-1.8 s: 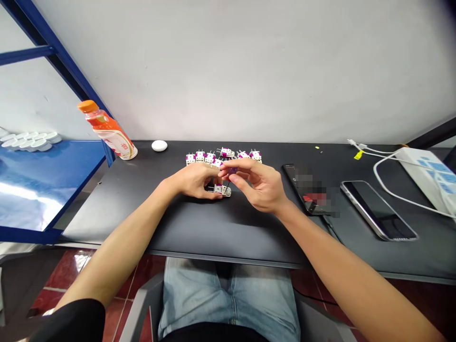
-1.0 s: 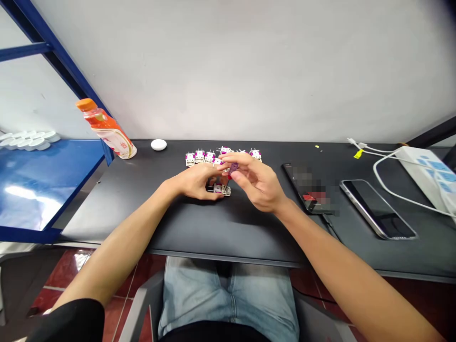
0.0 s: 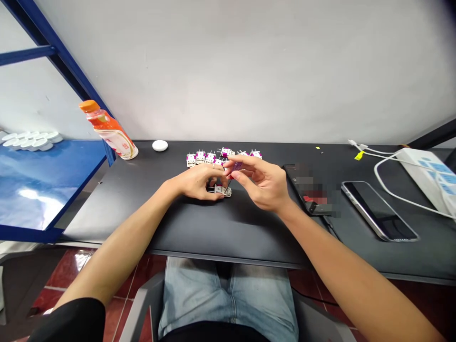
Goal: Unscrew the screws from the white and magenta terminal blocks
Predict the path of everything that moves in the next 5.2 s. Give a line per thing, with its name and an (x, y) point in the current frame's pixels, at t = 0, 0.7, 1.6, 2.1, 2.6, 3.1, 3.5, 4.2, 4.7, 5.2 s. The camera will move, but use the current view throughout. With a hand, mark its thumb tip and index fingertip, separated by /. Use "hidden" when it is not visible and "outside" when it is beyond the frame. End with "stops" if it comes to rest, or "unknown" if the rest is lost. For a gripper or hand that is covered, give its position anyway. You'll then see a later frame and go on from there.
small purple-handled screwdriver: (232, 175) (232, 176) (232, 176) (234, 171) (244, 162) (240, 163) (238, 168) (236, 168) (239, 161) (233, 174)
white and magenta terminal block: (223, 191) (223, 191) (223, 190) (223, 190) (222, 191) (210, 190) (193, 180) (181, 161) stops
white and magenta terminal block: (191, 160) (191, 160) (191, 160) (191, 160) (191, 160) (191, 160) (191, 160) (191, 160) (198, 168) (219, 192)
left hand: (223, 196)/(222, 190) (223, 196)/(223, 192) (224, 197)/(223, 194) (224, 195)/(220, 195) (223, 181)/(228, 179) (208, 191)/(210, 188) (197, 181)/(191, 173) (188, 160)/(189, 150) (202, 180)/(199, 167) (213, 202)/(216, 191)
right hand: (233, 173)/(227, 159) (235, 173)/(222, 164) (231, 177)/(221, 165) (236, 171)/(230, 159) (249, 159)/(249, 147) (243, 161)/(234, 151) (237, 169)/(227, 164) (236, 170)/(224, 164) (239, 163)/(228, 156) (231, 174)/(231, 157)

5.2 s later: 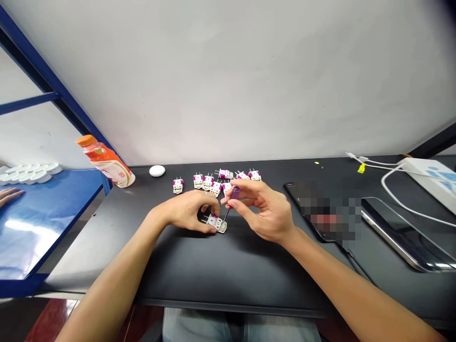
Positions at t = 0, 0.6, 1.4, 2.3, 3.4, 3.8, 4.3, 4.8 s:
left hand: (213, 232)/(215, 219) (223, 231)/(220, 220) (227, 233)/(218, 221) (224, 229)/(220, 217) (207, 208)/(222, 209) (209, 208)/(224, 204) (210, 203)/(223, 201) (225, 231)/(222, 218)
right hand: (229, 202)/(227, 184) (227, 203)/(221, 192) (227, 203)/(220, 196) (233, 201)/(220, 192) (233, 198)/(222, 192) (229, 198)/(222, 192) (229, 200)/(224, 194) (234, 196)/(222, 186)

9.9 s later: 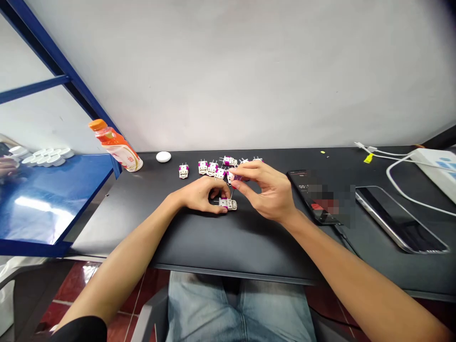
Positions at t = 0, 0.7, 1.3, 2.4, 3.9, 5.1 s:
small purple-handled screwdriver: (234, 183) (233, 183) (233, 185) (233, 184) (238, 173) (233, 190)
left hand: (224, 212)/(227, 201) (224, 212)/(227, 201) (225, 212)/(225, 202) (226, 212)/(225, 202) (225, 186)/(228, 182) (224, 213)/(222, 200)
right hand: (234, 182)/(228, 173) (233, 182)/(227, 171) (235, 185)/(225, 175) (235, 184)/(222, 172) (240, 178)/(237, 163) (233, 191)/(225, 181)

